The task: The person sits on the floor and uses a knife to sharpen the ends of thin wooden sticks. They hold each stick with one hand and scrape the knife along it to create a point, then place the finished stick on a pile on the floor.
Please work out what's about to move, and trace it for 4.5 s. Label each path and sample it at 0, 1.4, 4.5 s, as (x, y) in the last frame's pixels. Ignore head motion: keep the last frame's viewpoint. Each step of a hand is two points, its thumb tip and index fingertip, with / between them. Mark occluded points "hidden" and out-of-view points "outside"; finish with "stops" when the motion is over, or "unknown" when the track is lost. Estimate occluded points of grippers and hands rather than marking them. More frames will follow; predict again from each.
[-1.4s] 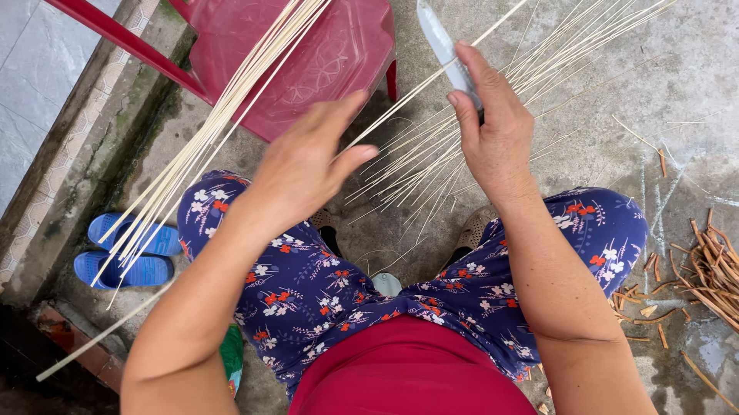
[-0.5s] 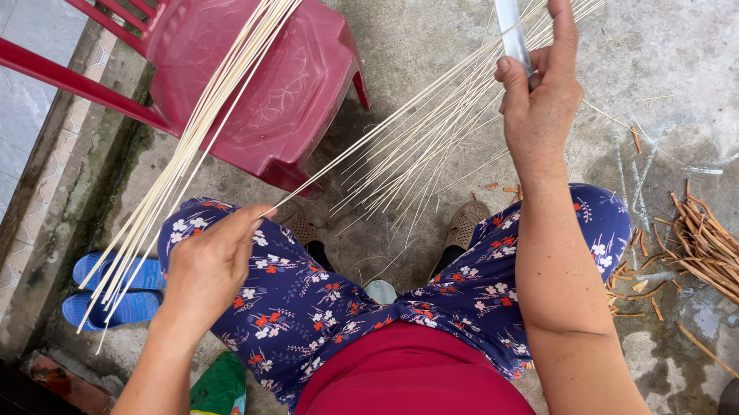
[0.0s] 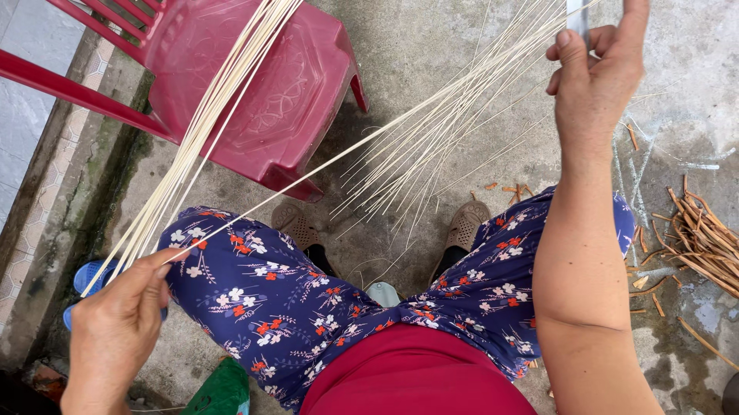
knife with black handle: (577, 29) (437, 124) (537, 72)
thin wooden stick: (369, 138) (311, 157) hidden
left hand: (167, 271)/(179, 247) (308, 164)/(329, 165) unknown
right hand: (570, 49)/outside (412, 132)/(393, 138) (485, 32)/(488, 39)

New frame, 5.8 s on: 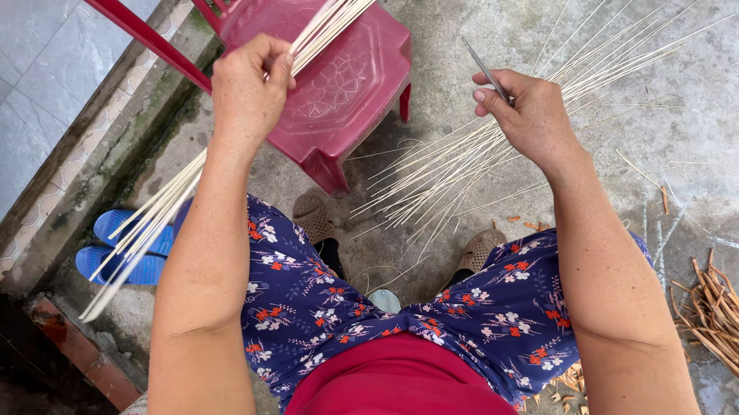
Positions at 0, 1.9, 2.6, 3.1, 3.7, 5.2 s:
knife with black handle: (499, 90) (662, 95) (584, 87) (489, 108) (463, 149) (460, 147)
bundle of thin wooden sticks: (260, 86) (271, 96) (252, 118) stops
thin wooden stick: hidden (560, 177) (478, 189) (438, 98) (455, 109) (451, 116)
left hand: (290, 54)/(293, 55) (334, 67)/(313, 21) (477, 243)/(502, 229) (440, 122)/(448, 75) (452, 140)/(461, 92) (452, 134)/(451, 120)
right hand: (478, 94)/(477, 82) (721, 7)/(684, 12) (586, 34)/(567, 57) (505, 99)/(483, 69) (475, 143)/(467, 100) (469, 138)/(464, 111)

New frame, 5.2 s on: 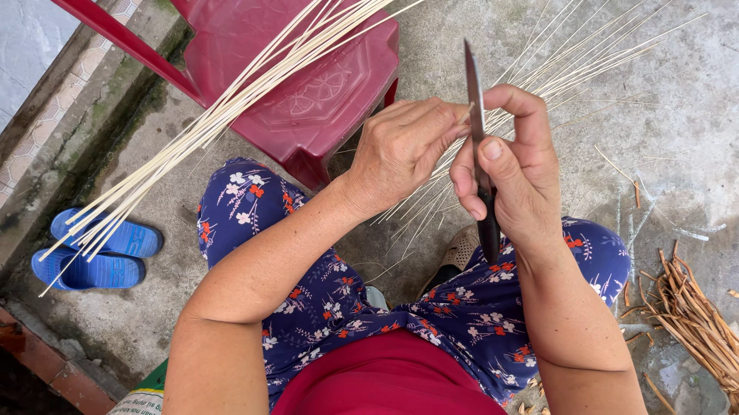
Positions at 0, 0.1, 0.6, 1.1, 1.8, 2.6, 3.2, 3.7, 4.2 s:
knife with black handle: (479, 148) (472, 148) (448, 133) (458, 123) (521, 106) (494, 121) (468, 128) (490, 113) (525, 101)
thin wooden stick: (468, 112) (465, 108) (482, 76) (505, 82) (475, 126) (427, 170) (416, 178) (423, 170) (424, 184)
left hand: (466, 132)/(466, 116) (468, 121)/(464, 110) (435, 129)/(427, 116) (401, 140)/(389, 145) (275, 299)/(295, 243) (369, 245)/(379, 259) (379, 220)/(391, 198) (405, 199)/(419, 223) (353, 268)/(369, 281)
right hand: (491, 138)/(483, 107) (483, 134)/(475, 104) (439, 151)/(457, 106) (449, 138)/(486, 110) (505, 112)/(529, 86) (482, 133)/(496, 98) (455, 143)/(465, 108) (479, 121)/(489, 90) (509, 100)/(518, 75)

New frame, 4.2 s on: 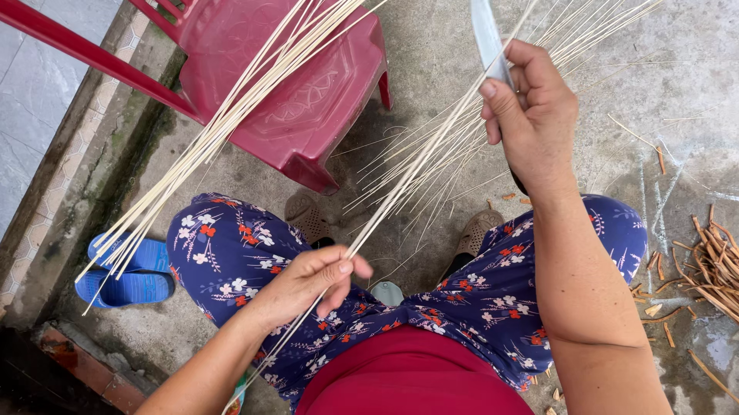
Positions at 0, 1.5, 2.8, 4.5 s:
knife with black handle: (500, 78) (454, 105) (597, 63) hidden
thin wooden stick: (410, 173) (390, 182) (436, 164) (393, 171)
left hand: (352, 260)/(370, 272) (373, 194)/(396, 204) (311, 269)/(328, 283) (351, 228)/(371, 222)
right hand: (484, 80)/(491, 54) (440, 115)/(445, 85) (590, 28)/(583, 26) unknown

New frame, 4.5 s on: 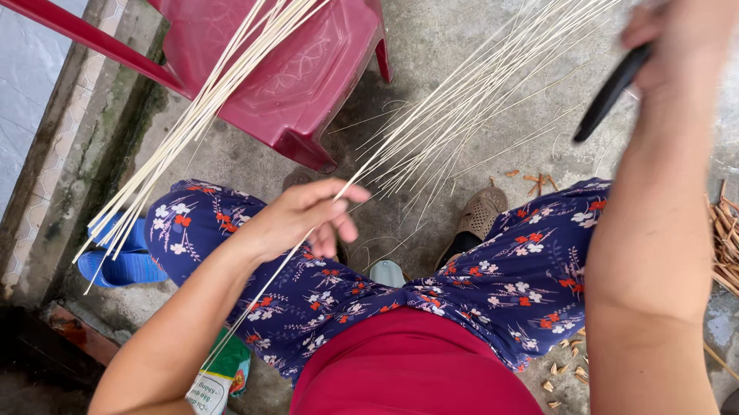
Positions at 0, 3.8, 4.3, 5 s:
knife with black handle: hidden (708, 76) (674, 70) (623, 62)
thin wooden stick: (387, 144) (383, 90) hidden hidden

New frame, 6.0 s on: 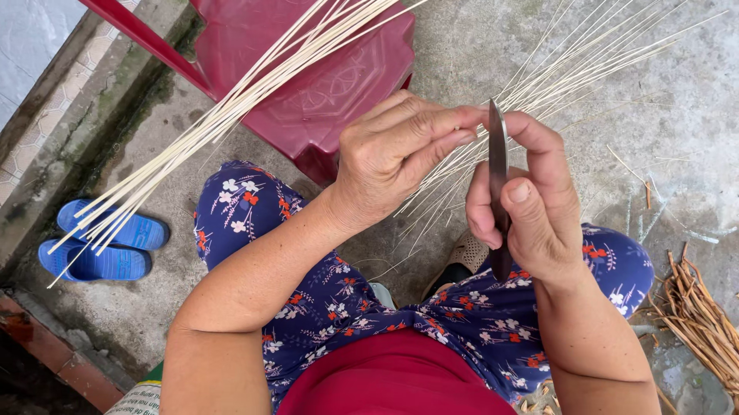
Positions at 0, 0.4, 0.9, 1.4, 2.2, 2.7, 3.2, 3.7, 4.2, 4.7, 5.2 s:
thin wooden stick: (483, 120) (478, 132) (472, 136) (474, 138) (472, 141) (481, 142) (479, 140) (481, 135) (485, 138) (481, 141) (483, 144)
left hand: (468, 137)/(475, 112) (480, 145)/(490, 116) (475, 146)/(486, 119) (476, 146)/(487, 120) (473, 147)/(483, 126) (480, 155)/(492, 130) (477, 149)/(489, 122) (479, 136)/(489, 114) (486, 144)/(493, 120) (486, 149)/(490, 126) (481, 150)/(487, 131)
right hand: (519, 185)/(498, 123) (515, 181)/(491, 132) (507, 184)/(488, 137) (508, 185)/(490, 139) (504, 185)/(489, 145) (522, 184)/(497, 144) (516, 182)/(496, 139) (500, 181)/(495, 145) (513, 179)/(498, 147) (514, 173)/(494, 139) (515, 174)/(495, 141)

